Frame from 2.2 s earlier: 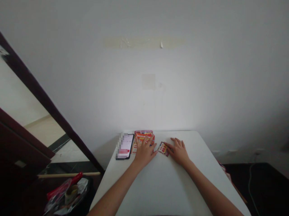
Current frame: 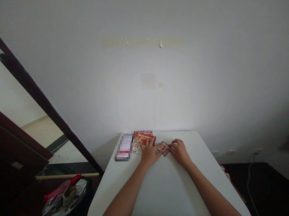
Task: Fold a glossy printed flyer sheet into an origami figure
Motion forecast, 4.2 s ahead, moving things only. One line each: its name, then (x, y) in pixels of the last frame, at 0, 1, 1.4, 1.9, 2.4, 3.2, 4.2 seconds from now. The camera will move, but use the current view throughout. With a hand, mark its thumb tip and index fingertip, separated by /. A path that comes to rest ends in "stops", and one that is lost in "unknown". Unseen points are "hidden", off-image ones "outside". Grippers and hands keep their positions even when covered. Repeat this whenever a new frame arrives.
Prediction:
left hand: (163, 151)/(162, 143) (164, 153)/(163, 143) (165, 153)/(163, 143) (165, 155)/(163, 144) (165, 157)/(162, 144) (164, 154)/(162, 145) (166, 153)/(162, 145)

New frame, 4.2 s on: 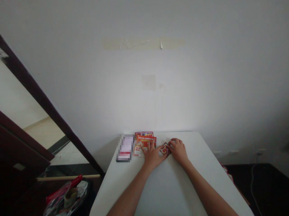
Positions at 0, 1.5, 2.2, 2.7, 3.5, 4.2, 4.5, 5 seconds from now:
right hand: (168, 146)/(169, 145) (168, 145)/(169, 144) (171, 147)/(169, 146) (172, 146)/(170, 145) (171, 146)/(170, 145) (170, 150)/(170, 145) (170, 150)/(170, 145) (169, 153)/(170, 145)

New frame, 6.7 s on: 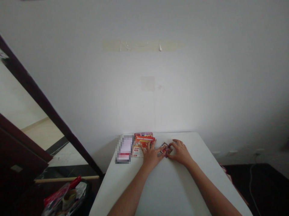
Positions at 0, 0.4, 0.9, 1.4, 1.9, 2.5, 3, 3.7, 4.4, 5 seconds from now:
right hand: (169, 155)/(169, 146) (168, 156)/(169, 146) (169, 152)/(170, 146) (170, 151)/(170, 146) (170, 147)/(170, 146) (171, 145)/(170, 145) (171, 145)/(171, 145) (170, 145)/(170, 144) (170, 149)/(169, 145) (169, 154)/(169, 145)

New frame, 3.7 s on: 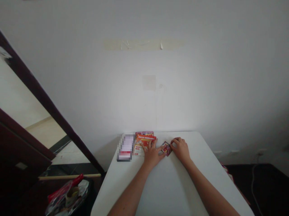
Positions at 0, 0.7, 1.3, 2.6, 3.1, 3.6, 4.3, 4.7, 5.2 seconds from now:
right hand: (171, 144)/(171, 143) (171, 148)/(170, 144) (169, 153)/(170, 144) (169, 154)/(170, 144) (170, 152)/(170, 144) (170, 150)/(170, 145) (171, 144)/(171, 143) (172, 144)/(171, 144) (169, 149)/(168, 145)

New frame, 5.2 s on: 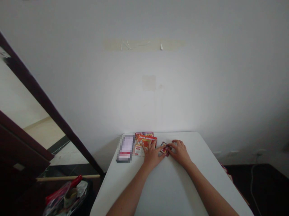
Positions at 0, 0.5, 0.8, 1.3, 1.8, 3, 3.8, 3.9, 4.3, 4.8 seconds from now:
left hand: (166, 154)/(165, 146) (163, 153)/(162, 147) (164, 154)/(163, 149) (164, 154)/(163, 150) (163, 154)/(163, 149) (164, 151)/(163, 152) (165, 152)/(163, 148) stops

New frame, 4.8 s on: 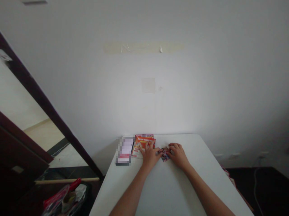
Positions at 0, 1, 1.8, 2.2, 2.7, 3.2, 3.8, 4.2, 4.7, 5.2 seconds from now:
left hand: (162, 154)/(162, 151) (163, 156)/(162, 152) (164, 155)/(162, 153) (164, 155)/(162, 153) (165, 156)/(163, 152) (166, 155)/(164, 152) (166, 156)/(165, 153) (166, 157)/(166, 155) stops
right hand: (168, 153)/(168, 152) (167, 152)/(166, 151) (167, 152)/(166, 151) (170, 151)/(168, 151) (170, 151)/(168, 150) (169, 151)/(168, 149) (168, 149)/(168, 147) stops

